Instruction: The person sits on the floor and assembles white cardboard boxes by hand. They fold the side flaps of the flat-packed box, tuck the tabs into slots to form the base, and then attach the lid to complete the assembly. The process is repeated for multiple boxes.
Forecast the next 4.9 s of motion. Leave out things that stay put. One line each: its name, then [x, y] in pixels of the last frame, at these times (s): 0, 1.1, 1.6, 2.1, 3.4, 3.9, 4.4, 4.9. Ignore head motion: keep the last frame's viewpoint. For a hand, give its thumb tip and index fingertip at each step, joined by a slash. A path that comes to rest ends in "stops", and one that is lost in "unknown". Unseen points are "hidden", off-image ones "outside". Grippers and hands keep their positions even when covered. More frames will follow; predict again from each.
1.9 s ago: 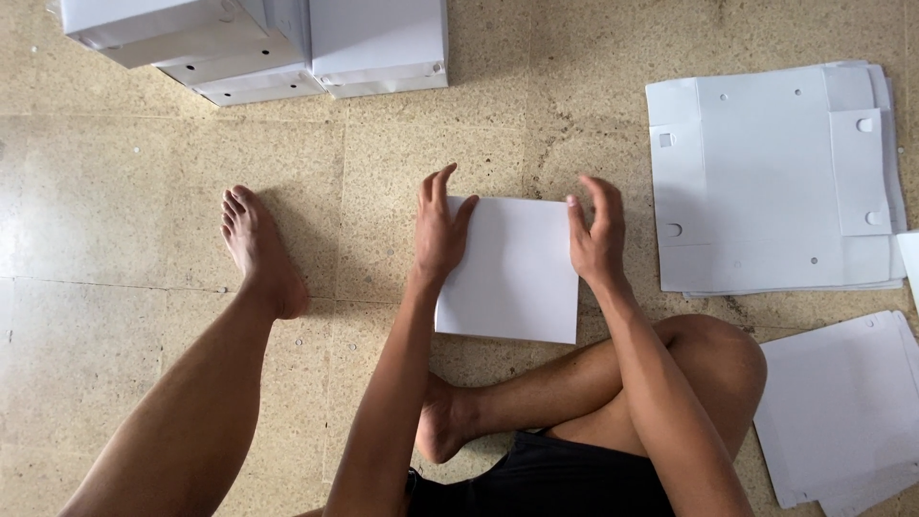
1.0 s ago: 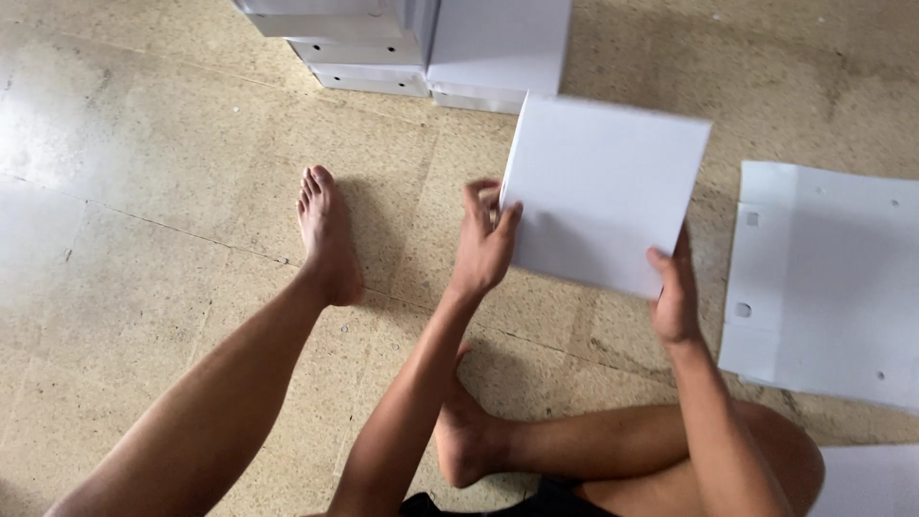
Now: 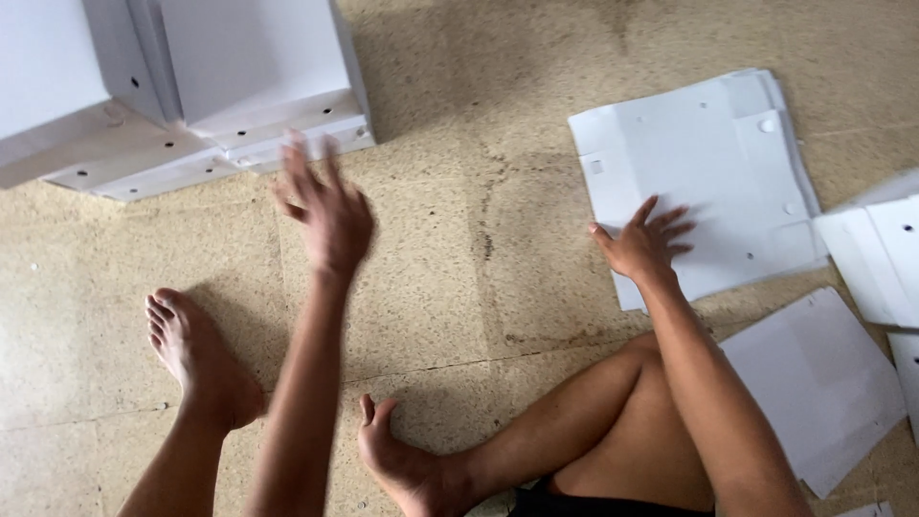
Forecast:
foldable white cardboard box base with grey inside: hidden [864, 104] [492, 263] [458, 254] [419, 255] [411, 264] stops
left hand: [350, 183]/[328, 136] [558, 360]/[547, 316] [527, 362]/[549, 351] [531, 345]/[527, 341] [500, 283]/[492, 281] [490, 280]/[488, 286] [490, 283]/[492, 289] [496, 296]/[495, 287]
right hand: [593, 224]/[655, 200] [918, 126]/[901, 171] [607, 280]/[597, 276] [552, 267]/[552, 256] [502, 312]/[504, 290] [503, 304]/[500, 282] [495, 304]/[499, 287] [504, 300]/[512, 277]

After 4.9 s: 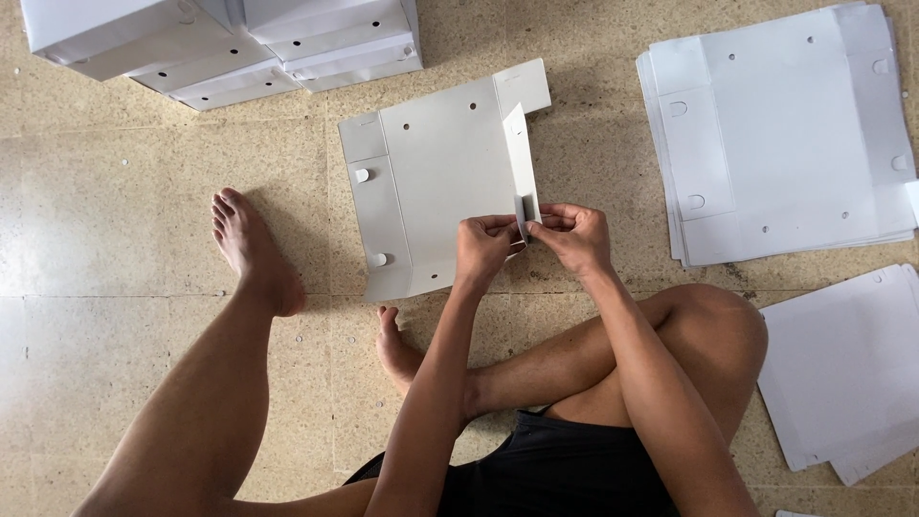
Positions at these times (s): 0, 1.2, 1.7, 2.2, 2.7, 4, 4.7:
foldable white cardboard box base with grey inside: [447, 184] [452, 213] [469, 218] [468, 223] [486, 233] [461, 247] [467, 252]
left hand: [519, 226]/[521, 218] [542, 251]/[536, 244] [550, 139]/[530, 156] [589, 143]/[567, 149] [530, 147]/[522, 135] [536, 195]/[540, 192] [541, 193]/[544, 185]
right hand: [526, 229]/[538, 208] [520, 221]/[534, 214] [562, 209]/[562, 228] [552, 211]/[561, 242] [564, 206]/[572, 191] [548, 203]/[548, 205] [552, 196]/[556, 195]

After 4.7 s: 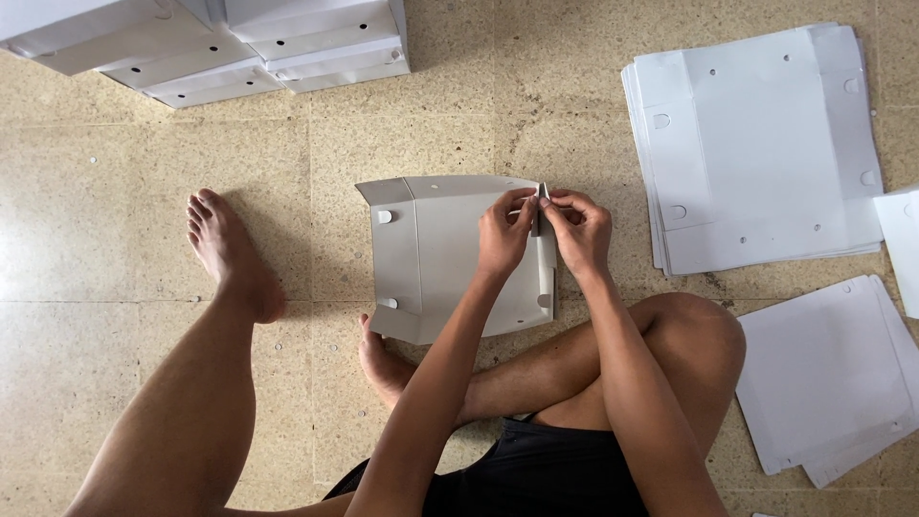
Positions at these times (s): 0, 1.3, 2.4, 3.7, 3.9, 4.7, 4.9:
foldable white cardboard box base with grey inside: [457, 256] [483, 208] [450, 196] [479, 199] [481, 199] [509, 187] [510, 174]
left hand: [531, 198]/[534, 190] [550, 295]/[556, 276] [512, 281]/[517, 279] [515, 302]/[506, 304] [521, 305]/[505, 310] [512, 302]/[509, 297] [492, 287]/[496, 283]
right hand: [542, 201]/[546, 200] [577, 188]/[582, 207] [536, 227]/[547, 219] [558, 191]/[567, 193] [575, 182]/[575, 196] [610, 186]/[600, 194] [607, 197]/[608, 193]

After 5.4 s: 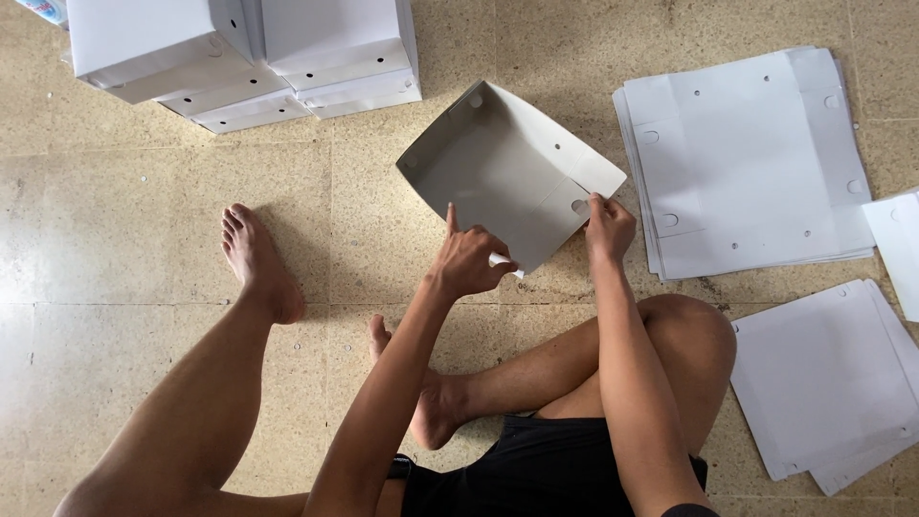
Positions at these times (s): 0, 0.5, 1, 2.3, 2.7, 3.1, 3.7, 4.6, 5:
foldable white cardboard box base with grey inside: [508, 175] [523, 166] [511, 171] [455, 180] [448, 183] [445, 182] [435, 193] [447, 258] [454, 257]
left hand: [516, 267]/[510, 265] [503, 251]/[497, 247] [487, 225]/[476, 233] [508, 224]/[508, 227] [505, 227]/[514, 226] [512, 227]/[513, 220] [513, 227]/[511, 222] [506, 207]/[503, 195] [511, 217]/[513, 201]
right hand: [595, 198]/[589, 205] [606, 206]/[604, 210] [594, 200]/[599, 207] [510, 232]/[520, 220] [514, 232]/[523, 219] [515, 229]/[523, 217] [508, 230]/[505, 232] [512, 223]/[516, 212] [530, 214]/[530, 219]

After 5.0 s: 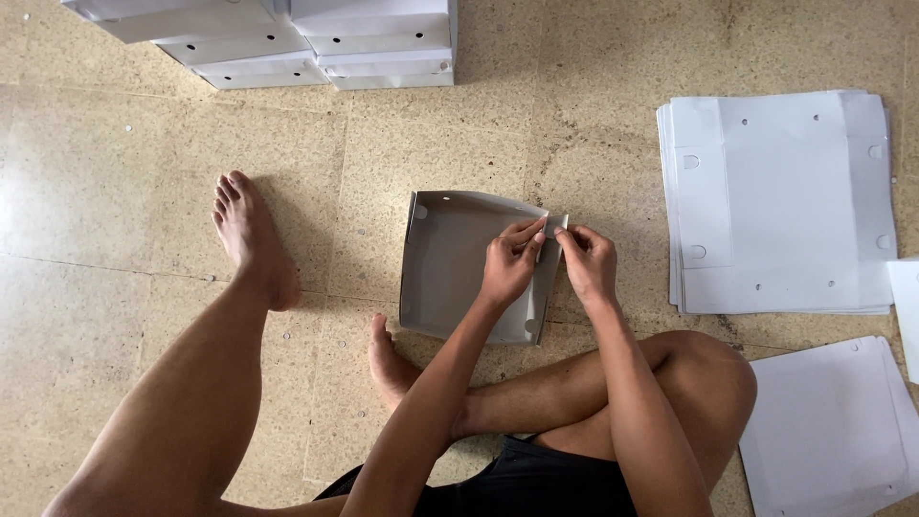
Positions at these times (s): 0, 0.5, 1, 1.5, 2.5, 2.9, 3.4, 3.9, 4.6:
foldable white cardboard box base with grey inside: [471, 267] [471, 267] [473, 267] [474, 267] [476, 270] [484, 279] [479, 281] [486, 287] [509, 258]
left hand: [541, 235]/[544, 217] [539, 235]/[545, 222] [539, 234]/[549, 224] [545, 239]/[547, 226] [546, 224]/[545, 212] [542, 222]/[547, 213] [544, 229]/[546, 211] [550, 239]/[545, 229] [472, 211]/[474, 164]
right hand: [558, 232]/[556, 237] [559, 233]/[557, 244] [555, 232]/[554, 241] [550, 230]/[554, 242] [559, 228]/[565, 223] [544, 234]/[552, 221] [551, 242]/[559, 217] [552, 240]/[557, 215] [579, 235]/[573, 209]

